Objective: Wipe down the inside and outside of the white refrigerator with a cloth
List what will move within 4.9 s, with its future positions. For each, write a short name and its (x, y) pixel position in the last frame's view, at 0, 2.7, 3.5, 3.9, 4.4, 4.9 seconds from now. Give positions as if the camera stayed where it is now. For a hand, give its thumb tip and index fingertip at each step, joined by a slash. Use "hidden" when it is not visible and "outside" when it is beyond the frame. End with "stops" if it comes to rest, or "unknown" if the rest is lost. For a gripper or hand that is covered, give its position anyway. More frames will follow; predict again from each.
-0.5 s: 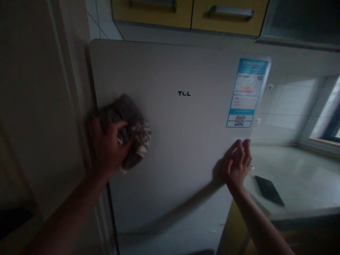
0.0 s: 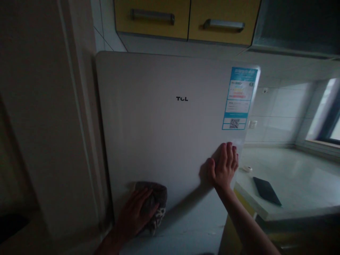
gray patterned cloth: (152, 204) (194, 232) (148, 227) (123, 223) (124, 228) (152, 239)
left hand: (149, 205)/(160, 199) (191, 245)/(196, 235) unknown
right hand: (209, 158)/(225, 145) (212, 162)/(223, 148) (213, 163)/(223, 149) (212, 163)/(222, 149) (214, 172)/(219, 157) (211, 174)/(216, 159)

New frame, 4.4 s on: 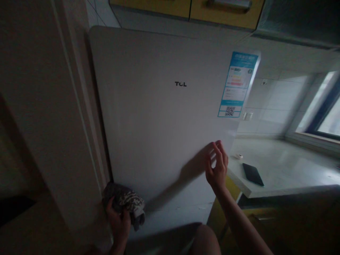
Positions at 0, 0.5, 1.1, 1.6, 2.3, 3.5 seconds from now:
gray patterned cloth: (125, 203) (150, 212) (122, 120) (160, 179) (132, 57) (167, 193)
left hand: (125, 203)/(113, 194) (144, 216)/(142, 206) (124, 120)/(113, 105) (156, 184)/(164, 177) (135, 54)/(124, 33) (149, 198)/(152, 187)
right hand: (208, 156)/(213, 143) (205, 157)/(210, 145) (206, 166)/(213, 152) (201, 174)/(209, 163) (201, 182)/(205, 171) (174, 202)/(169, 196)

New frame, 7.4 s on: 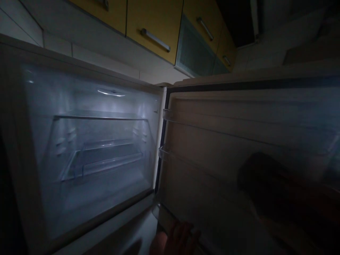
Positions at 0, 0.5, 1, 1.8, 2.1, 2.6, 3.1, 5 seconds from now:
gray patterned cloth: hidden (193, 161) (250, 183) (193, 192) (184, 195) (178, 184) (186, 207) (202, 222)
white refrigerator door: (239, 170) (230, 157) (233, 154) (230, 149) (225, 146) (226, 145) (227, 148) (233, 149)
left hand: (193, 242)/(194, 232) (191, 230)/(194, 218) (187, 228)/(193, 215) (184, 227)/(175, 211) (182, 219)/(174, 211) (186, 215)/(178, 207) (184, 201)/(180, 189) (200, 228)/(202, 217)

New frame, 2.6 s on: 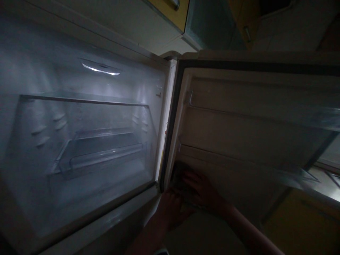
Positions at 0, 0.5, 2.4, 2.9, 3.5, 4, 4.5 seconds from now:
gray patterned cloth: (183, 179) (193, 204) (209, 219) (192, 212) (188, 209) (182, 165) hidden
white refrigerator door: (244, 138) (245, 141) (252, 143) (247, 143) (248, 143) (244, 144) (241, 144)
left hand: (192, 212)/(183, 203) (190, 198)/(186, 185) (207, 226)/(208, 212) (188, 211)/(190, 202) (184, 200)/(186, 199) (171, 164)/(164, 153) unknown
right hand: (188, 192)/(180, 178) (210, 229)/(201, 208) (210, 223)/(209, 204) (208, 223)/(207, 205) (208, 224)/(207, 207) (208, 230)/(207, 210) (209, 234)/(207, 209)

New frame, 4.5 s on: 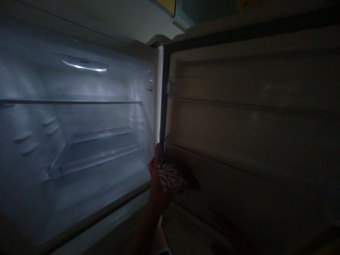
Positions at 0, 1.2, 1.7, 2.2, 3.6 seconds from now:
gray patterned cloth: hidden (175, 164) (179, 196) (199, 213) (196, 219)
white refrigerator door: (250, 138) (254, 139) (253, 136) (252, 133) (261, 137)
right hand: (213, 240)/(211, 212) (212, 252)/(207, 215) unknown

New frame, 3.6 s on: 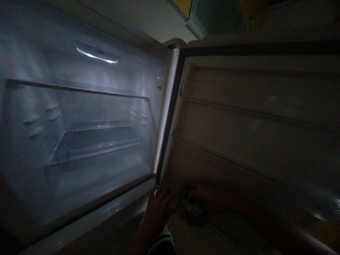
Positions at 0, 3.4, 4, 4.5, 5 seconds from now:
gray patterned cloth: (192, 205) hidden (181, 171) (209, 174) (218, 176)
white refrigerator door: (252, 138) (244, 129) (241, 128) (237, 127) (237, 129)
left hand: (172, 208)/(175, 195) (192, 206)/(180, 194) (191, 205)/(184, 188) (192, 201)/(179, 197) (192, 202)/(177, 198)

